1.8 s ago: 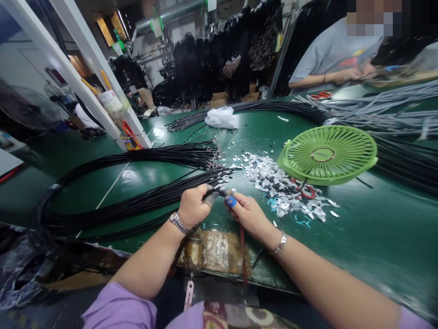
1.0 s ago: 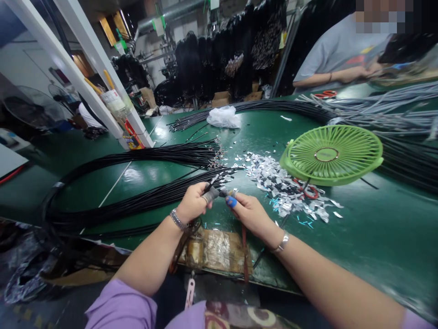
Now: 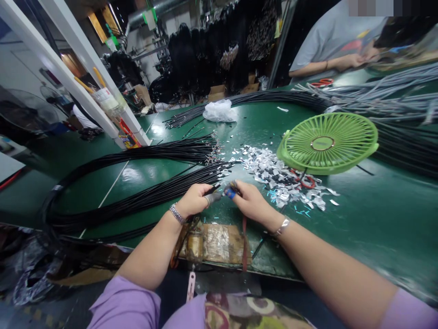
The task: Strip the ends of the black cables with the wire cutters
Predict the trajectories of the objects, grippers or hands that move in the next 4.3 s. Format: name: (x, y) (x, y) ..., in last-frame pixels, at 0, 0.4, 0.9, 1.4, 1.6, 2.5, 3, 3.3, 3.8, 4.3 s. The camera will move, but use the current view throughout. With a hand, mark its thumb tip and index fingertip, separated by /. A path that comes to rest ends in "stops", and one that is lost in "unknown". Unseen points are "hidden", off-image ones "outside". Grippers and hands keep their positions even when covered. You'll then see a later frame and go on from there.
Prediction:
wire cutters with red strap: (237, 191) (234, 191) (247, 179) (237, 191) (237, 191) (240, 190) (238, 191) (237, 196) (236, 188) (235, 192)
small bunch of black cables: (209, 191) (208, 192) (207, 186) (208, 190) (209, 193) (209, 190) (212, 198) (213, 203) (209, 186) (212, 195)
left hand: (225, 196)/(215, 201) (222, 197)/(217, 203) (222, 189)/(213, 195) (220, 192)/(214, 198) (219, 195)/(214, 201) (225, 195)/(215, 200) (219, 202)/(214, 206) (224, 209)/(215, 211) (222, 192)/(214, 197) (226, 205)/(215, 206)
right hand: (225, 192)/(235, 197) (224, 198)/(229, 200) (232, 178)/(240, 187) (220, 192)/(224, 196) (220, 193)/(224, 196) (223, 196)/(226, 198) (224, 201)/(231, 203) (226, 206)/(233, 210) (223, 189)/(223, 191) (223, 200)/(225, 200)

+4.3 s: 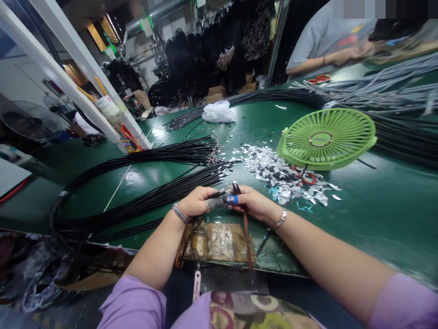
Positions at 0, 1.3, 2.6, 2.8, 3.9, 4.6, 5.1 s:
wire cutters with red strap: (237, 191) (241, 192) (238, 190) (248, 182) (245, 188) (247, 188) (242, 190)
left hand: (228, 204)/(217, 206) (224, 204)/(218, 206) (224, 207)/(213, 209) (221, 202)/(215, 204) (222, 192)/(214, 198) (226, 201)/(219, 206) (226, 206)/(216, 209)
right hand: (225, 199)/(227, 199) (228, 204)/(229, 196) (228, 202)/(232, 196) (230, 192)/(235, 188) (229, 194)/(227, 186) (227, 197)/(224, 192) (225, 206)/(228, 196)

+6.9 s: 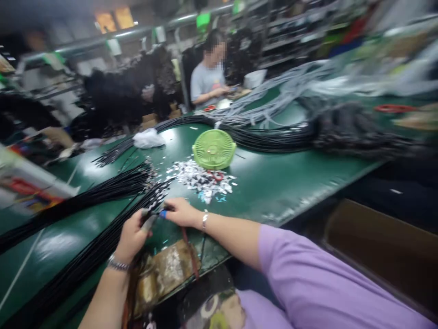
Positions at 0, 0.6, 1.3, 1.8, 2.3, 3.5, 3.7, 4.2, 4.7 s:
wire cutters with red strap: (168, 208) (159, 210) (170, 211) (166, 211) (169, 210) (171, 210) (172, 208) (171, 209) (169, 210)
small bunch of black cables: (146, 217) (144, 210) (137, 214) (141, 215) (140, 215) (146, 215) stops
left hand: (156, 217)/(153, 218) (146, 211)/(145, 209) (149, 209)/(149, 217) (154, 210)/(153, 219) (153, 210)/(153, 219) (158, 211)/(154, 220) (157, 211)/(153, 219) (158, 211)/(154, 220) (157, 213)/(156, 215)
right hand: (162, 215)/(165, 216) (155, 214)/(157, 215) (169, 213)/(168, 214) (171, 212)/(168, 216) (170, 212)/(170, 216) (170, 212)/(171, 218) (170, 211)/(172, 216) stops

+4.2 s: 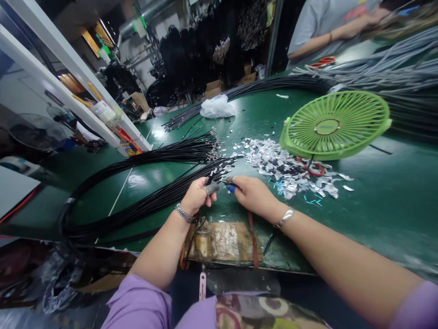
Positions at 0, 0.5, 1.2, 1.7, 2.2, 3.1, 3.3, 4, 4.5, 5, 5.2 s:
wire cutters with red strap: (233, 185) (230, 185) (230, 190) (230, 191) (230, 190) (236, 187) (243, 178) (232, 194) (232, 192) (231, 188) (231, 189)
small bunch of black cables: (208, 182) (205, 183) (205, 185) (205, 187) (205, 183) (215, 192) (211, 187) (213, 187) (215, 190) (207, 186) (205, 183)
left hand: (222, 182)/(215, 189) (220, 184)/(217, 186) (224, 191)/(218, 193) (221, 193)/(217, 192) (219, 186)/(214, 191) (231, 201)/(222, 202) (226, 193)/(218, 197) (210, 187)/(213, 183) (210, 189)/(213, 188) (214, 185)/(214, 188) (220, 183)/(212, 192)
right hand: (233, 187)/(232, 192) (237, 186)/(232, 189) (237, 190)/(230, 191) (238, 192)/(229, 195) (236, 191)/(226, 190) (225, 191)/(223, 186) (228, 179)/(230, 180) (223, 188)/(232, 198) stops

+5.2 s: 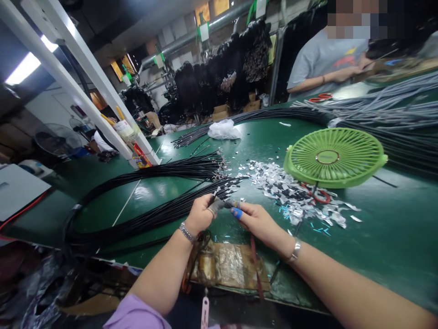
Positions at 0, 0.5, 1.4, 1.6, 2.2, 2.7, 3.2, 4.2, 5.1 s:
wire cutters with red strap: (237, 208) (243, 207) (249, 207) (248, 206) (248, 201) (237, 204) (233, 205) (241, 202) (245, 207)
small bunch of black cables: (211, 200) (211, 199) (217, 204) (218, 204) (219, 208) (210, 195) (213, 198) (224, 212) (217, 203)
left hand: (226, 202)/(218, 210) (228, 204)/(219, 210) (233, 209)/(226, 215) (234, 210)/(225, 215) (230, 213)/(225, 216) (222, 197)/(218, 203) (226, 200)/(218, 207) (218, 214)/(225, 214) (231, 210)/(223, 214)
right hand: (227, 209)/(237, 220) (230, 210)/(233, 211) (233, 210)/(234, 204) (232, 211)/(234, 202) (236, 208)/(239, 198) (234, 207)/(238, 212) (239, 208)/(234, 212) (231, 204)/(240, 210) (239, 210)/(241, 215)

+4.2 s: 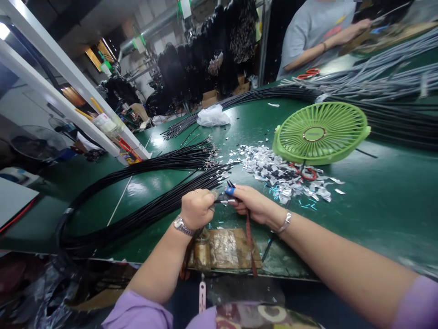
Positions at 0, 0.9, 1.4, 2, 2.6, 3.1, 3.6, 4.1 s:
small bunch of black cables: (216, 200) (208, 192) stops
left hand: (211, 203)/(217, 202) (222, 197)/(216, 202) (208, 194)/(210, 193) (210, 193)/(209, 196) (210, 192)/(209, 195) (210, 194)/(209, 195) (215, 195)/(213, 198) (217, 195)/(213, 199)
right hand: (221, 192)/(231, 196) (230, 196)/(232, 202) (229, 193)/(229, 196) (231, 195)/(227, 198) (230, 193)/(230, 200) (228, 190)/(230, 197) stops

